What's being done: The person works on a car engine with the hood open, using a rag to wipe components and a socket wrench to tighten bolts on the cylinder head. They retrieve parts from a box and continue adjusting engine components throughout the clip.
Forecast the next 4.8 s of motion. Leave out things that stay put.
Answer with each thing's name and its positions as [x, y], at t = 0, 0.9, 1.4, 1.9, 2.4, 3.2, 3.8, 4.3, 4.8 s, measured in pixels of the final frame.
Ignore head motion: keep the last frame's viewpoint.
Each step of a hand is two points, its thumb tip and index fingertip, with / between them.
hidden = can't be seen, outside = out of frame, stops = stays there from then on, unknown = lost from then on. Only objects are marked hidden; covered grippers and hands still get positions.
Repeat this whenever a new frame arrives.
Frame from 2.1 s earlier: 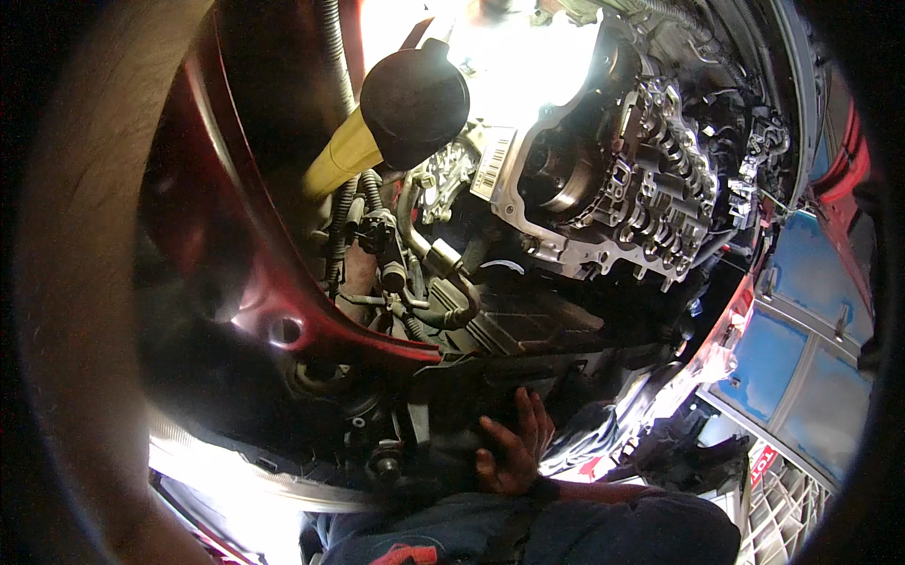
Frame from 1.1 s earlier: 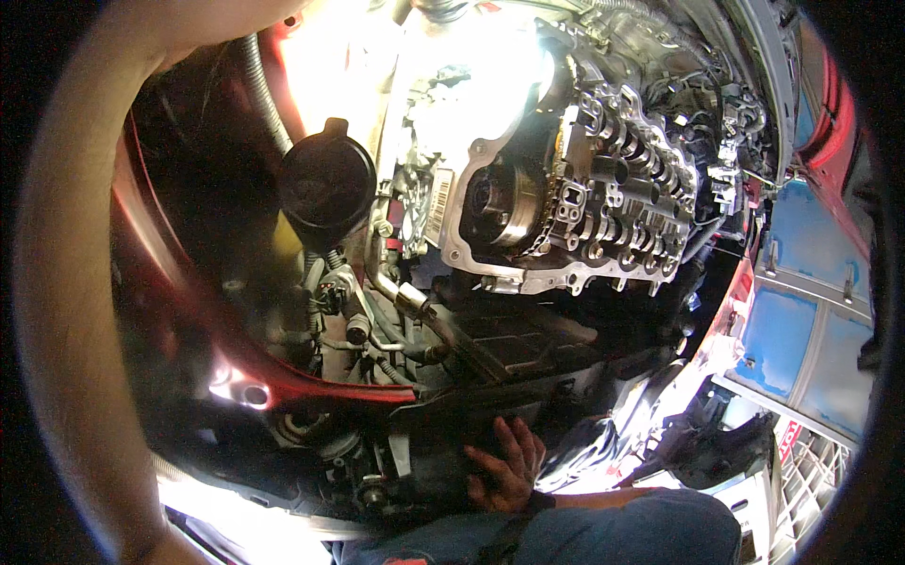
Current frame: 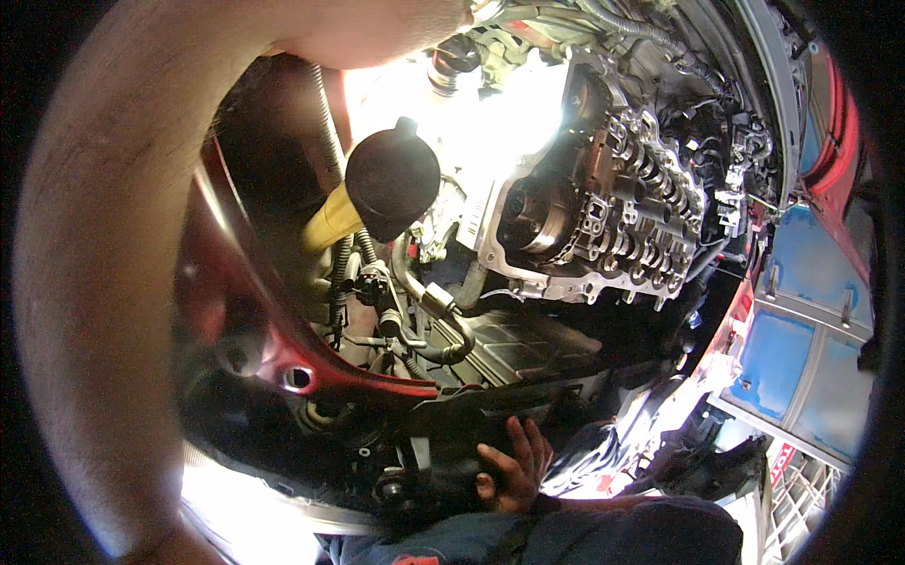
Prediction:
black flashlight: [452, 59] [532, 37] [468, 84] [542, 14] [497, 22] [492, 37] [474, 52] [480, 47] [586, 11]
left hand: [420, 39]/[389, 28] outside [515, 57]/[438, 80] outside outside [521, 11]/[474, 2] [482, 22]/[437, 33] [460, 14]/[420, 23] outside

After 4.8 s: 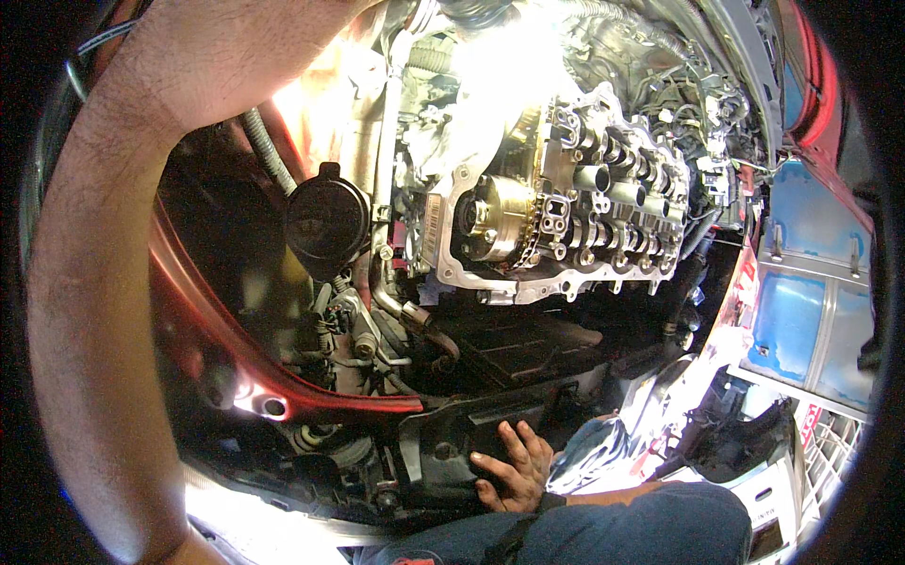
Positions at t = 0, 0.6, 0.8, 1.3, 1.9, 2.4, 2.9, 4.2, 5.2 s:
black flashlight: [474, 10] [382, 81] [361, 97] [399, 81] [430, 79] [542, 16] [468, 29] [466, 35] [388, 84]
left hand: outside [371, 37]/[324, 59] [351, 55]/[300, 89] [390, 23]/[335, 58] [414, 8]/[345, 61] outside/[359, 15] outside outside [260, 102]/[280, 71]
right hand: [476, 481]/[474, 455] [475, 481]/[476, 458] [478, 479]/[476, 458] [482, 476]/[485, 454] [484, 480]/[483, 454] [479, 479]/[478, 454] [480, 481]/[477, 455] [474, 472]/[472, 447] [575, 455]/[590, 445]

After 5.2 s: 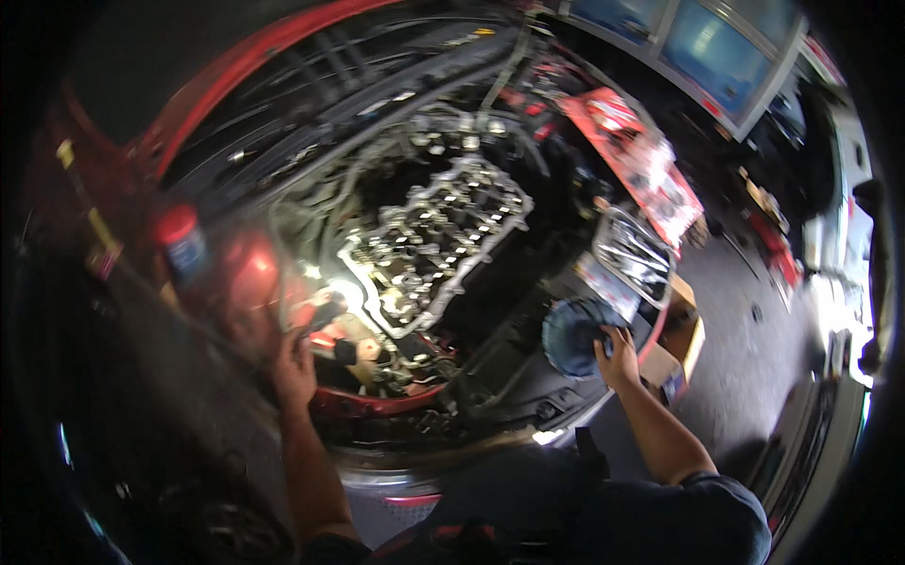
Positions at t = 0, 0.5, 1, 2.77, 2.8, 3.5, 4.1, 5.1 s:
black flashlight: [325, 311] [328, 331] [327, 325] [337, 311] [340, 314] [362, 345] [359, 335] [371, 357]
left hand: [304, 342]/[301, 332] [323, 338]/[316, 331] [318, 332]/[312, 325] [308, 326]/[304, 323] [311, 328]/[307, 325] [337, 350]/[331, 352] [315, 337]/[313, 326] [326, 363]/[327, 348]
right hand: [599, 343]/[605, 328] [599, 346]/[605, 323] [580, 386]/[591, 358] [563, 346]/[573, 317] [563, 346]/[573, 317] [561, 344]/[569, 314] [560, 345]/[567, 315] [555, 350]/[564, 321]

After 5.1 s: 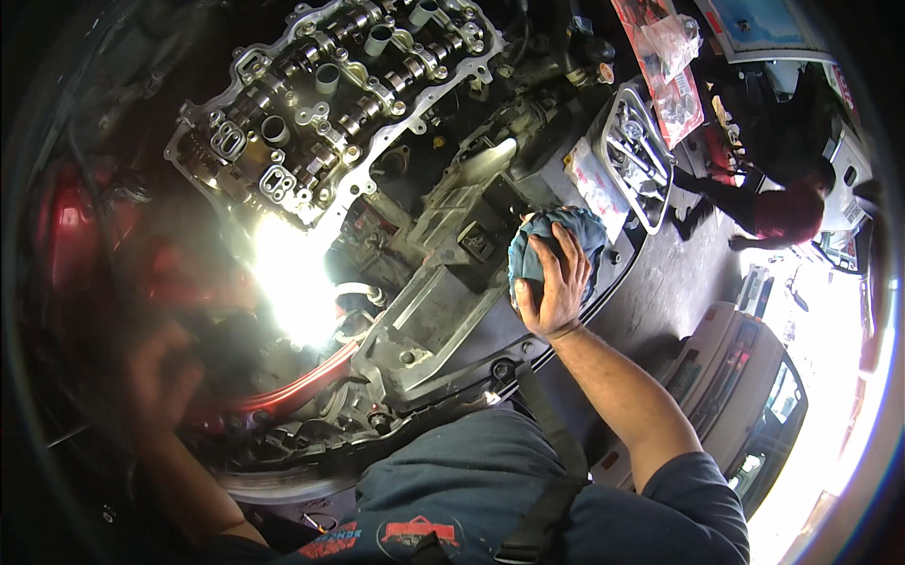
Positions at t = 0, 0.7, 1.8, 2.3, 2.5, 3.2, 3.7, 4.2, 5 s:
black flashlight: [243, 328] [159, 268] [154, 235] [135, 237] [139, 224] [136, 222] [138, 221] [143, 206] [135, 224]
left hand: [184, 369]/[179, 336] [144, 278]/[144, 279] [139, 245]/[144, 256] [110, 258]/[128, 269] [116, 252]/[126, 251] [116, 249]/[117, 236] [116, 242]/[125, 245] [133, 236]/[124, 225] [129, 248]/[119, 225]
right hand: [520, 281]/[537, 239] [527, 264]/[550, 221] [486, 290]/[480, 250] outside/[225, 550] outside/[225, 545] outside/[223, 538] outside/[209, 540] outside/[196, 561] outside

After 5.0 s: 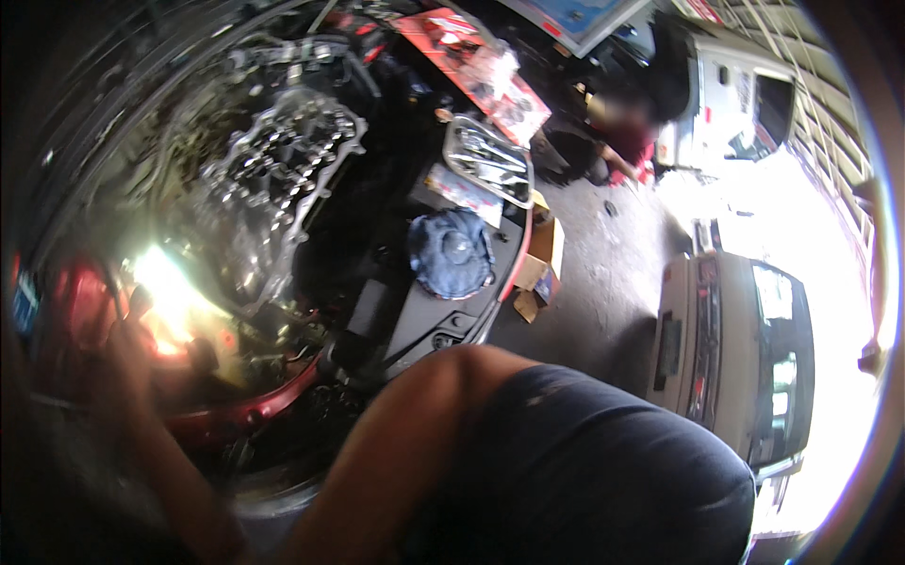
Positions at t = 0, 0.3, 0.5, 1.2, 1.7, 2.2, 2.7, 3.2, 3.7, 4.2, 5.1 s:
black flashlight: [139, 301] [160, 298] [176, 305] hidden hidden hidden hidden hidden hidden hidden hidden
left hand: [135, 319]/[126, 301] [150, 307]/[149, 321] [165, 307]/[158, 326] [177, 334]/[173, 332] unknown
right hand: outside [383, 273]/[379, 238] [420, 269]/[419, 230] [422, 263]/[419, 239] [418, 263]/[415, 239] [416, 259]/[413, 238] [418, 256]/[415, 235] [419, 256]/[418, 231] [420, 255]/[423, 227] [421, 254]/[422, 229] [418, 255]/[416, 234]

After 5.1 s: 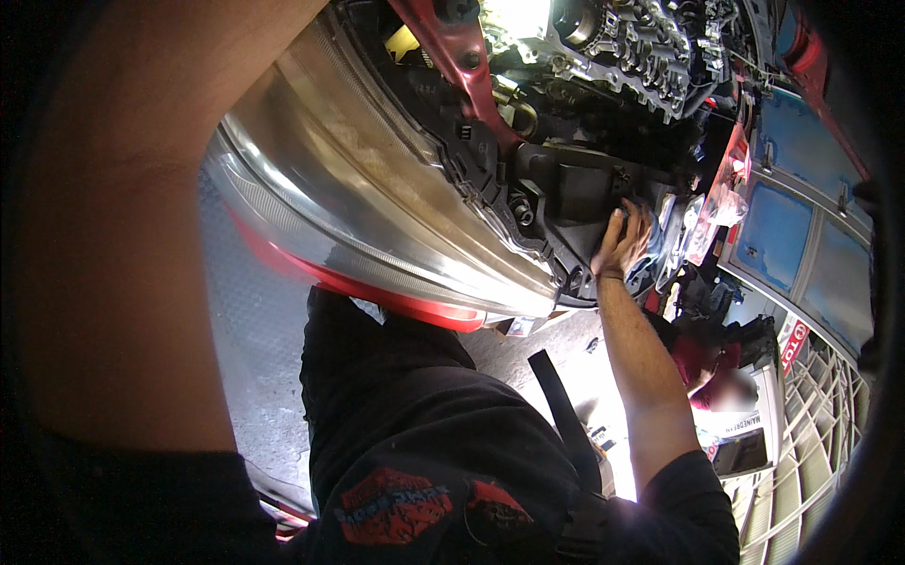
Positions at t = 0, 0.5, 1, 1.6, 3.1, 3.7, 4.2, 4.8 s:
right hand: [615, 212]/[627, 201] [616, 211]/[628, 201] [615, 212]/[633, 204] [603, 213]/[622, 205] [615, 204]/[641, 191] [627, 327]/[636, 325] [635, 289]/[638, 283] [489, 494]/[477, 496]

